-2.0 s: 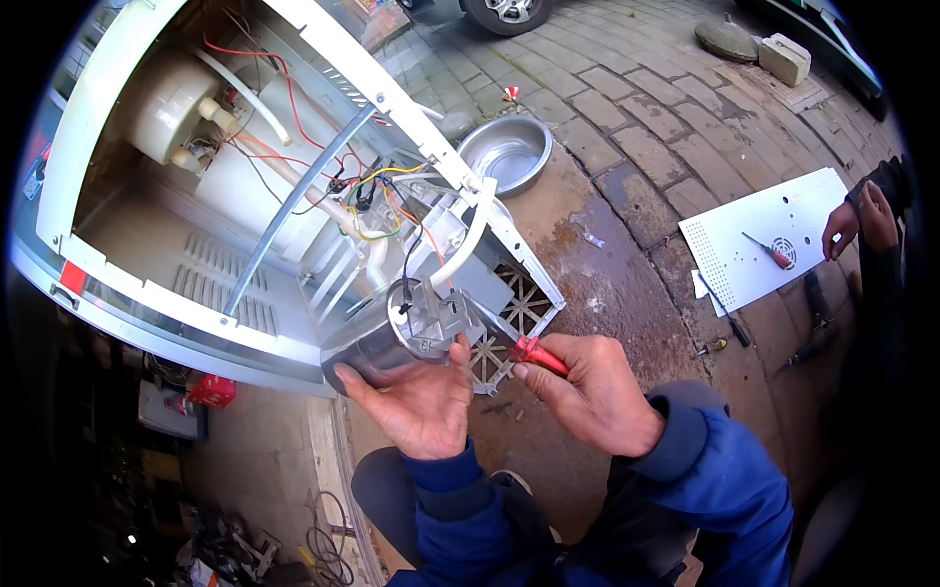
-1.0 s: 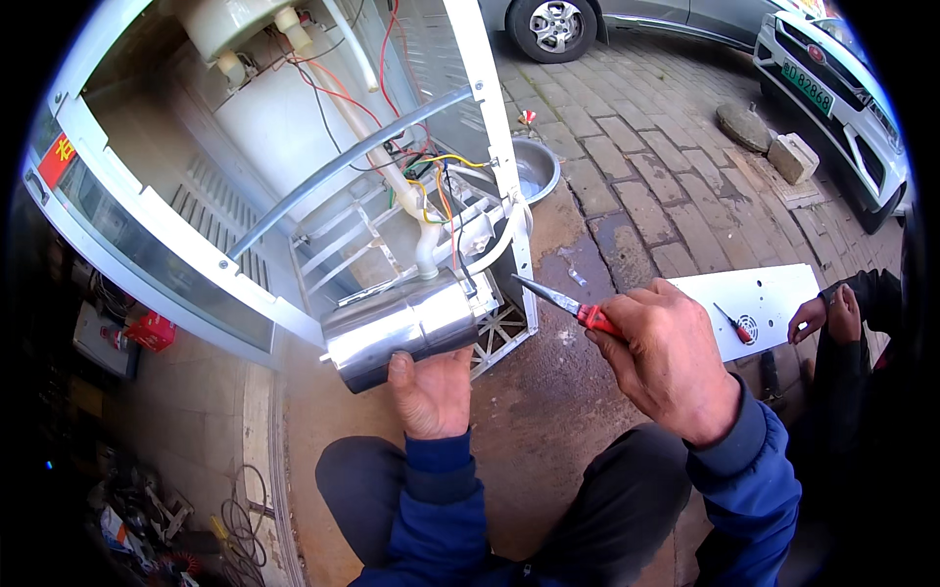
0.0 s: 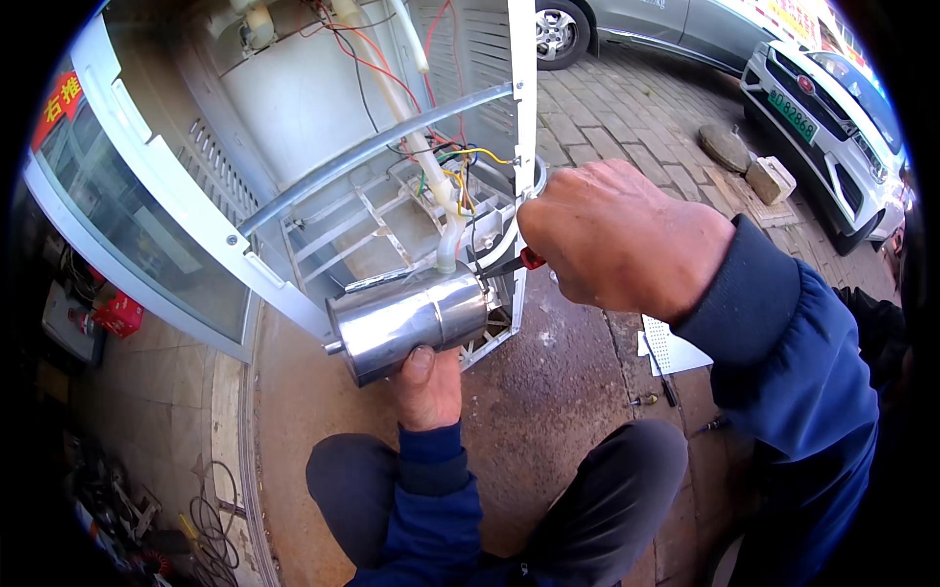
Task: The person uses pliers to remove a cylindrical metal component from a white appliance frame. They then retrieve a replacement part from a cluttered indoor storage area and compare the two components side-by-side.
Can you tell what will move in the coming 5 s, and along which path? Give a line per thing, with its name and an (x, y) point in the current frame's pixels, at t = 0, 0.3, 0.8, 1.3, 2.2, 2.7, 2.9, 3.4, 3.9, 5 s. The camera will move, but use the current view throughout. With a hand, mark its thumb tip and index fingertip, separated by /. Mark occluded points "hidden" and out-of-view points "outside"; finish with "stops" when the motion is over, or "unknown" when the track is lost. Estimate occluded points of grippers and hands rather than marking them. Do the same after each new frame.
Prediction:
stainless steel cylindrical tank: (408, 321) (405, 318) (372, 266) (361, 261) (363, 227) (376, 264) (377, 287) (363, 267) (337, 255) (407, 279)
red-handled needle-nose pliers: (526, 258) (520, 253) (515, 270) (499, 272) (503, 266) (584, 328) (580, 346) (572, 343) (565, 340) (591, 317)
left hand: (421, 352)/(400, 294) (423, 349)/(394, 290) (414, 303)/(401, 271) (374, 281)/(380, 263) (387, 242)/(366, 232) (421, 302)/(394, 259) (425, 312)/(389, 268) (389, 297)/(367, 271) (332, 278)/(340, 265) (468, 315)/(441, 274)
right hand: (569, 254)/(563, 247) (557, 244)/(553, 234) (538, 286)/(548, 272) (539, 278)/(538, 273) (527, 287)/(549, 291) (586, 347)/(573, 350) (580, 365)/(570, 369) (577, 366)/(569, 377) (560, 361)/(551, 375) (572, 330)/(563, 330)

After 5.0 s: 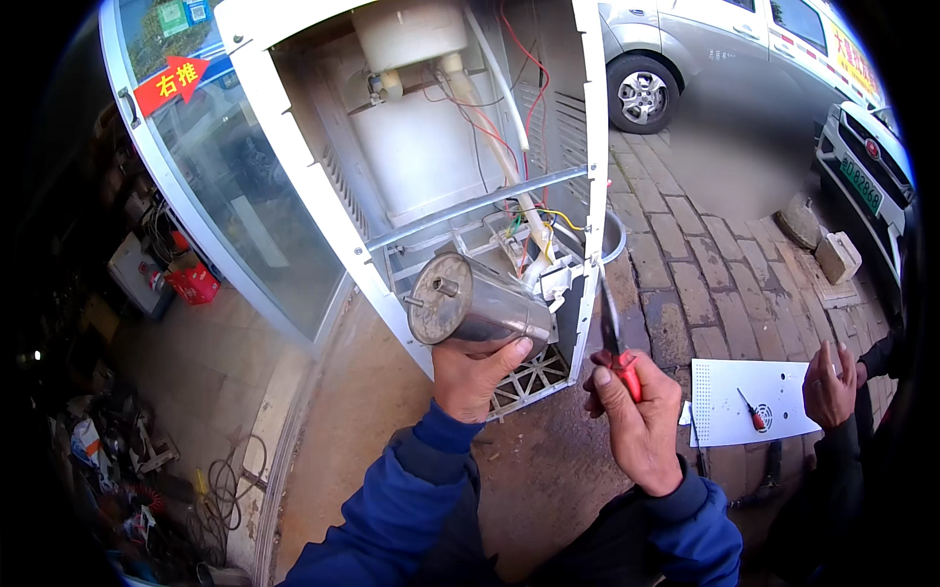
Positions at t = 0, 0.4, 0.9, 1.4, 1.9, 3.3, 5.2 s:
stainless steel cylindrical tank: (482, 308) (475, 314) (493, 298) (492, 296) (495, 289) (460, 287) (416, 282)
red-handled needle-nose pliers: (618, 360) (563, 353) (574, 381) (568, 421) (556, 434) (518, 433) (751, 417)
left hand: (524, 344)/(509, 309) (512, 346)/(506, 318) (525, 334)/(525, 306) (500, 318)/(499, 290) (509, 358)/(484, 292) (435, 295)/(443, 267) (401, 286)/(415, 271)
right hand: (601, 367)/(595, 367) (562, 359)/(555, 365) (564, 383)/(557, 382) (553, 438)/(546, 433) (541, 453)/(535, 450) (515, 454)/(514, 444) (729, 431)/(720, 411)

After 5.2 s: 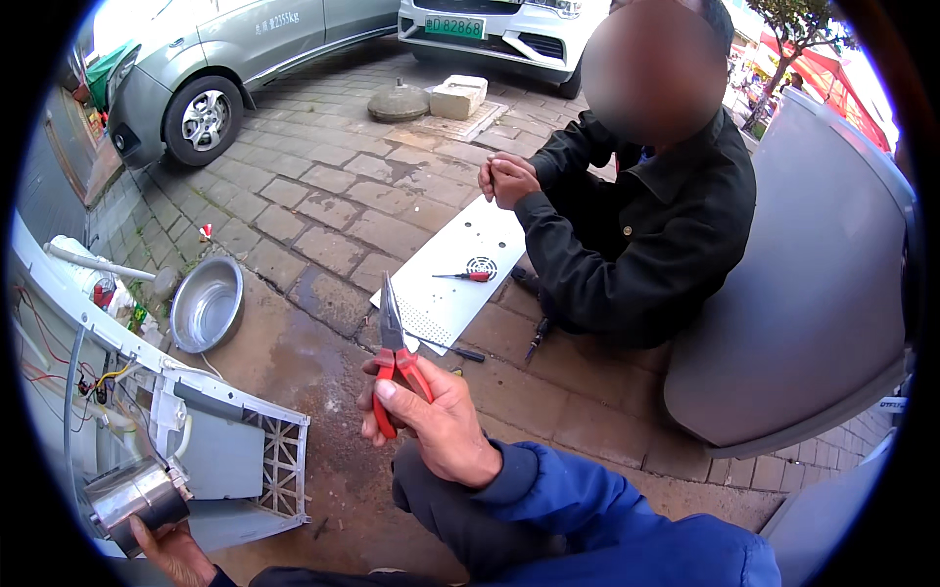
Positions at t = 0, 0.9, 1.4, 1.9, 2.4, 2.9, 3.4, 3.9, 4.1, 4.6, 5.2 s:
stainless steel cylindrical tank: (138, 502) (166, 511) (185, 490) (184, 447) (187, 438) (178, 445) (181, 443) (187, 453) (189, 490) (200, 496) (188, 447)
red-handled needle-nose pliers: (394, 355) (354, 448) (314, 488) (261, 435) (260, 418) (245, 426) (252, 420) (250, 392) (245, 412) (257, 429) (260, 408)
left hand: (135, 517)/(132, 492) (205, 507)/(162, 493) (213, 484)/(139, 491) (210, 450)/(140, 459) (210, 447)/(144, 453) (193, 461)/(138, 458) (202, 457)/(142, 456) (211, 456)/(141, 466) (217, 473)/(144, 487) (219, 483)/(146, 496) (209, 456)/(141, 457)
right hand: (378, 396)/(360, 381) (353, 467)/(349, 465) (322, 510)/(324, 503) (286, 444)/(266, 407) (289, 430)/(266, 389) (280, 435)/(263, 394) (284, 425)/(266, 390) (283, 393)/(251, 358) (284, 417)/(242, 377) (290, 435)/(254, 400) (294, 411)/(260, 373)

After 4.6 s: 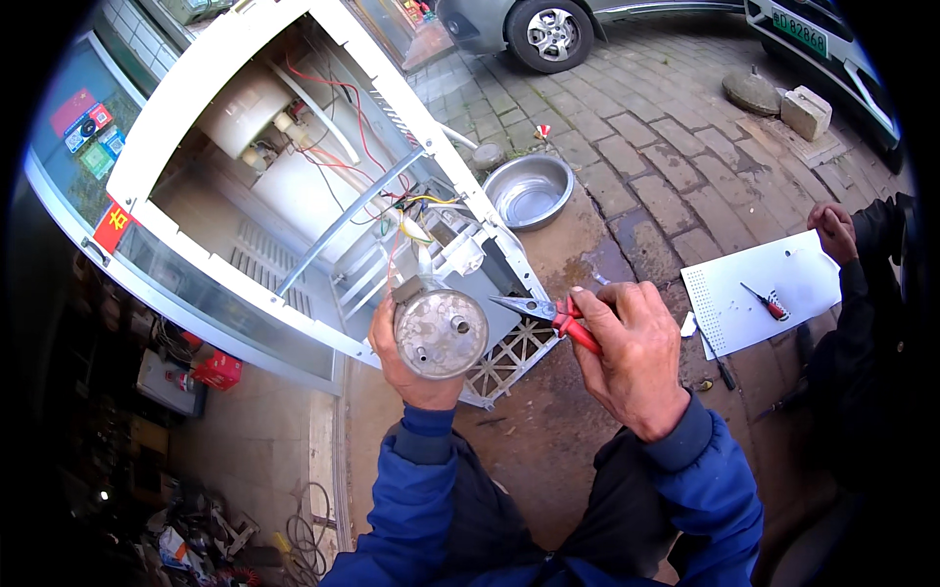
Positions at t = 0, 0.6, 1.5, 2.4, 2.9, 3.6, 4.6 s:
stainless steel cylindrical tank: (439, 332) (473, 291) (459, 284) (374, 327) (376, 333) (382, 330) (369, 297)
red-handled needle-nose pliers: (561, 316) (582, 301) (582, 296) (563, 320) (513, 310) (495, 299) (480, 285)
left hand: (464, 332)/(385, 303) (482, 308)/(419, 273) (454, 300)/(409, 269) (378, 345)/(377, 310) (382, 365)/(371, 326) (387, 364)/(367, 321) (376, 339)/(370, 289)
right hand: (584, 338)/(581, 291) (605, 321)/(606, 273) (599, 317)/(609, 284) (559, 345)/(564, 341) (519, 330)/(530, 327) (514, 306)/(521, 305) (495, 292)/(505, 281)

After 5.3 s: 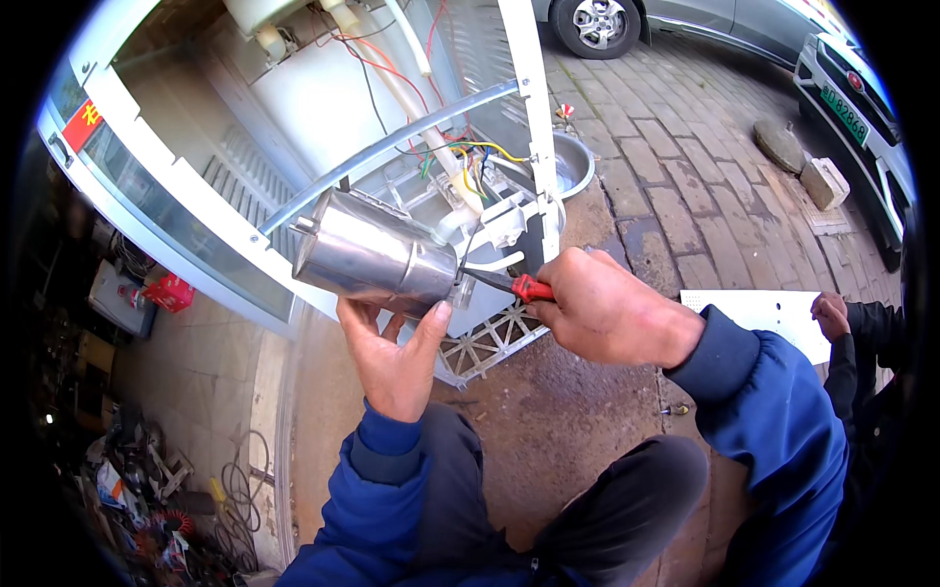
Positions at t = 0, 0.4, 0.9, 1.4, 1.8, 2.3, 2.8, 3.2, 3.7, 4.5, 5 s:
stainless steel cylindrical tank: (378, 252) (378, 253) (381, 251) (382, 249) (385, 247) (383, 249) (389, 248) (384, 252) (381, 253) (381, 254) (355, 262)
red-handled needle-nose pliers: (521, 286) (523, 278) (525, 282) (525, 285) (523, 288) (524, 304) (530, 301) (530, 298) (530, 303) (592, 308) (540, 304)
left hand: (440, 308)/(376, 275) (402, 292)/(505, 281) (373, 311)/(484, 255) (374, 310)/(484, 262) (381, 312)/(479, 259) (382, 319)/(473, 284) (397, 324)/(481, 270) (390, 329)/(466, 254) (479, 291)/(491, 285) (458, 291)/(478, 269) (411, 319)/(432, 310)
right hand: (545, 310)/(551, 304) (549, 305)/(558, 305) (548, 306)/(568, 299) (544, 307)/(566, 299) (543, 311)/(559, 304) (536, 332)/(547, 326) (534, 324)/(560, 330) (534, 325)/(560, 326) (533, 329)/(554, 332) (601, 331)/(617, 338) (555, 325)/(566, 333)

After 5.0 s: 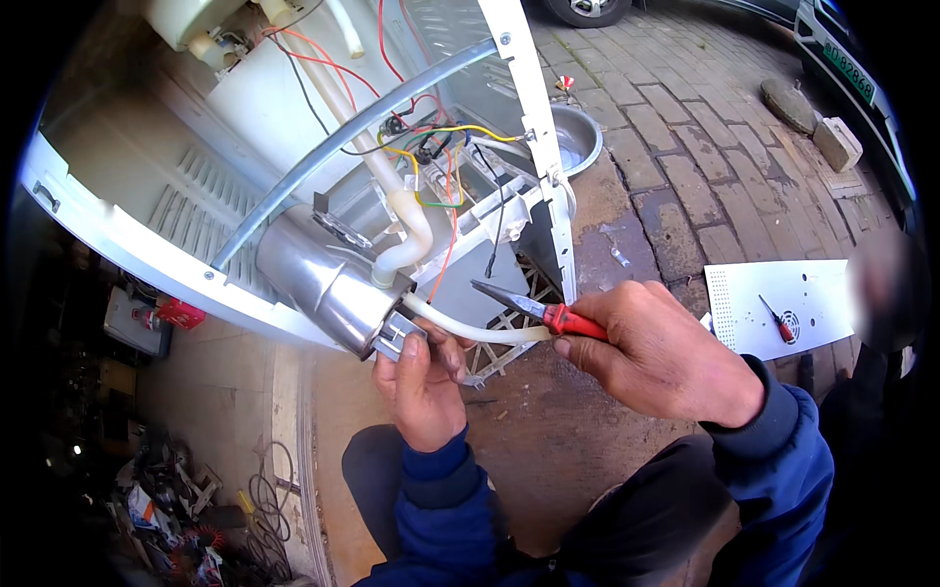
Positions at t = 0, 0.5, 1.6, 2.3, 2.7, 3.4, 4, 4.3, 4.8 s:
stainless steel cylindrical tank: (332, 282) (346, 289) (351, 281) (360, 239) (362, 240) (360, 245) (378, 260) (381, 264) (385, 275)
red-handled needle-nose pliers: (552, 316) (551, 300) (546, 332) (478, 314) (475, 313) (466, 319) (470, 330) (472, 333) (476, 338)
left hand: (402, 341)/(426, 328) (420, 339)/(460, 324) (394, 324)/(324, 219) (392, 277)/(330, 193) (394, 277)/(330, 194) (393, 284)/(332, 195) (412, 312)/(419, 253) (418, 319)/(403, 257) (415, 323)/(405, 259)
right hand: (571, 342)/(585, 347) (553, 331)/(572, 337) (548, 356)/(560, 356) (487, 339)/(498, 349) (482, 340)/(497, 349) (460, 345)/(472, 354) (460, 356)/(476, 364) (461, 358)/(476, 365) (466, 362)/(473, 359)

